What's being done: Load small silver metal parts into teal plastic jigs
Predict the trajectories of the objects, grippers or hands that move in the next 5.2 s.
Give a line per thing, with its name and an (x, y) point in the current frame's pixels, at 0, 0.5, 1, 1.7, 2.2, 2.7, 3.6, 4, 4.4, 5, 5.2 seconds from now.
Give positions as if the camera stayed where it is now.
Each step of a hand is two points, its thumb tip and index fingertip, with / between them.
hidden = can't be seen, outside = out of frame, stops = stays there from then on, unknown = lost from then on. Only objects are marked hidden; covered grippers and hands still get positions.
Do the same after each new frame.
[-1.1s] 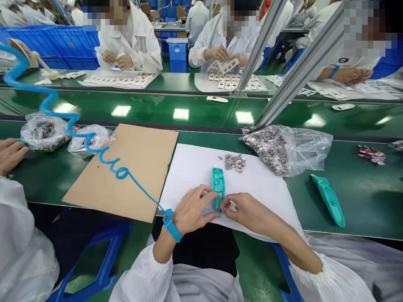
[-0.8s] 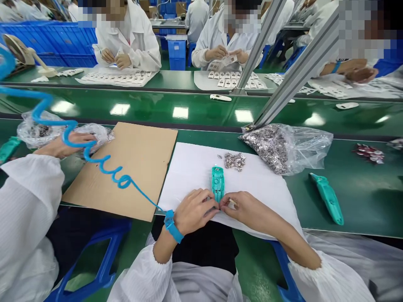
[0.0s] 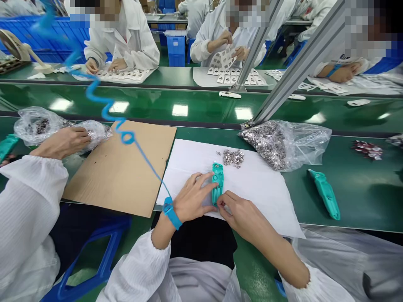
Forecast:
thin wooden stick: (240, 192) (249, 186) (232, 179) (229, 182) (231, 181) (234, 180) (238, 179) (240, 179) hidden hidden hidden
small silver metal clip: hidden hidden hidden hidden hidden hidden hidden hidden (234, 207) (234, 198) (231, 197)
left hand: (215, 209)/(220, 186) (219, 214)/(215, 186) (220, 196)/(219, 188) (221, 198)/(219, 190) (220, 197)/(218, 189) (221, 200)/(220, 191) (221, 198)/(220, 191) (221, 198)/(218, 191) (217, 189)/(215, 184) (220, 194)/(218, 185) (220, 195)/(218, 185)
right hand: (221, 205)/(218, 207) (250, 170)/(240, 178) (233, 169)/(229, 157) (234, 164)/(227, 167) (230, 163)/(221, 170) (243, 157)/(236, 163) (230, 162)/(223, 170) (249, 156)/(239, 163) (242, 206)/(237, 204) (239, 199)/(235, 200) (235, 198)/(230, 199)

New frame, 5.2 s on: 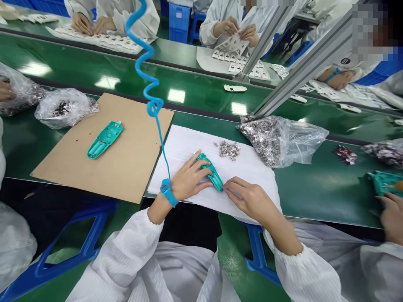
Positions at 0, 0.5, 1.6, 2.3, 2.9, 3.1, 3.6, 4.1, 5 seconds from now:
left hand: (213, 185)/(211, 176) (214, 185)/(211, 176) (214, 186)/(210, 177) (214, 188)/(211, 177) (214, 188)/(212, 177) (214, 188)/(211, 178) (213, 188)/(212, 177) (214, 188)/(211, 178) (203, 189)/(214, 172)
right hand: (228, 189)/(222, 190) (229, 189)/(223, 191) (228, 190)/(223, 192) (228, 188)/(227, 185) (239, 171)/(236, 171) (234, 172)/(230, 171) (238, 174)/(235, 178) (236, 177)/(232, 180) (208, 182)/(213, 177)

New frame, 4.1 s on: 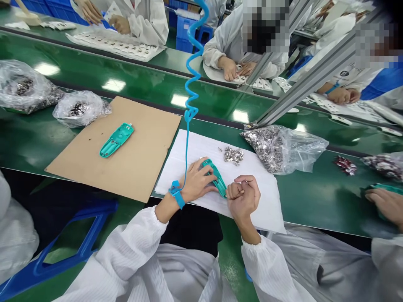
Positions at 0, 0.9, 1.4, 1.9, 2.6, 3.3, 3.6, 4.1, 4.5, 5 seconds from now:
teal plastic jig: (215, 178) (216, 181) (303, 201) (306, 180) hidden hidden hidden hidden hidden hidden
teal plastic jig: (117, 140) (117, 140) (117, 140) (117, 140) (117, 145) (187, 162) (196, 167) (199, 170) stops
small silver metal clip: hidden hidden hidden hidden (234, 165) (239, 163) (236, 166) (224, 181) (222, 176) (217, 177)
left hand: (219, 191)/(216, 181) (209, 192)/(221, 175) (206, 182)/(216, 172) (194, 175)/(201, 173) (111, 152)/(103, 140) (189, 169)/(185, 148) (204, 179)/(199, 160) (201, 191)/(202, 167) stops
right hand: (243, 181)/(238, 184) (214, 185)/(218, 181) (298, 202)/(292, 204) (285, 182)/(281, 180) (238, 163)/(235, 166) (242, 163)/(239, 165) (241, 169)/(234, 167) (228, 182)/(223, 183) (227, 178)/(221, 178) (221, 178)/(214, 179)

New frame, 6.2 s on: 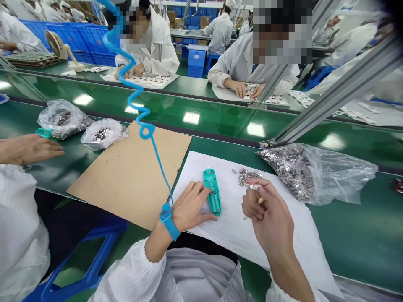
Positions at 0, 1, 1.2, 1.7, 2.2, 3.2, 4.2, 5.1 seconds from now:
teal plastic jig: (212, 192) (217, 192) (217, 193) (218, 198) (218, 199) stops
thin wooden stick: (256, 206) (226, 184) (223, 187) (235, 189) (229, 192) (236, 196) (241, 216) (240, 219)
left hand: (218, 221)/(213, 194) (222, 221)/(218, 193) (223, 220)/(218, 193) (217, 212)/(218, 199) (215, 205)/(219, 201) (217, 209)/(217, 201) (222, 214)/(219, 201) (224, 217)/(219, 203)
right hand: (255, 185)/(247, 185) (229, 160)/(225, 165) (229, 162)/(224, 165) (244, 165)/(239, 167) (235, 169)/(230, 172) (255, 175)/(236, 171) (258, 197)/(244, 198) (257, 202)/(245, 205)

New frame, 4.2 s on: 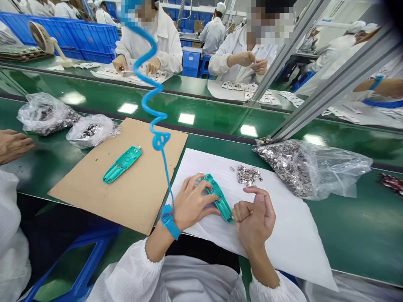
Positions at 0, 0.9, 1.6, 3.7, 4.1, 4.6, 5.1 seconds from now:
teal plastic jig: (122, 164) (122, 164) (122, 164) (120, 164) (182, 185) (223, 196) (225, 198)
small silver metal clip: hidden hidden hidden (248, 184) (259, 196) (258, 198) (258, 194)
left hand: (222, 213)/(218, 199) (224, 216)/(218, 201) (223, 213)/(218, 201) (119, 173)/(112, 172) (184, 194)/(172, 172) (234, 226)/(224, 186) (231, 234)/(228, 192)
right hand: (260, 192)/(245, 194) (259, 197)/(246, 201) (248, 199)/(238, 205) (255, 183)/(249, 188) (267, 199)/(258, 197) (265, 201)/(257, 201) (265, 195)/(258, 195)

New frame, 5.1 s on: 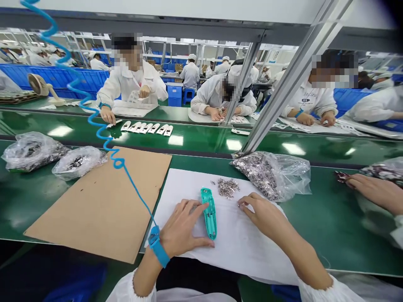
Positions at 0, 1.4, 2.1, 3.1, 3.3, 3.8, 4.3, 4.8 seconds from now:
thin wooden stick: hidden (230, 234) (233, 234) (233, 229) (234, 205) (220, 201) (213, 204) (213, 204)
small silver metal clip: (239, 205) (211, 231) (213, 234) (214, 236) (213, 236) hidden hidden hidden
left hand: (216, 249)/(210, 206) (215, 246)/(210, 211) (216, 247)/(210, 212) (216, 245)/(210, 210) (216, 245)/(212, 212) (217, 246)/(211, 213) stops
right hand: (245, 205)/(240, 206) (216, 234)/(211, 235) (217, 233)/(214, 236) (215, 226)/(220, 230) (236, 185)/(230, 194) (221, 183)/(219, 184) (215, 191)/(216, 195) (215, 187)/(216, 191)

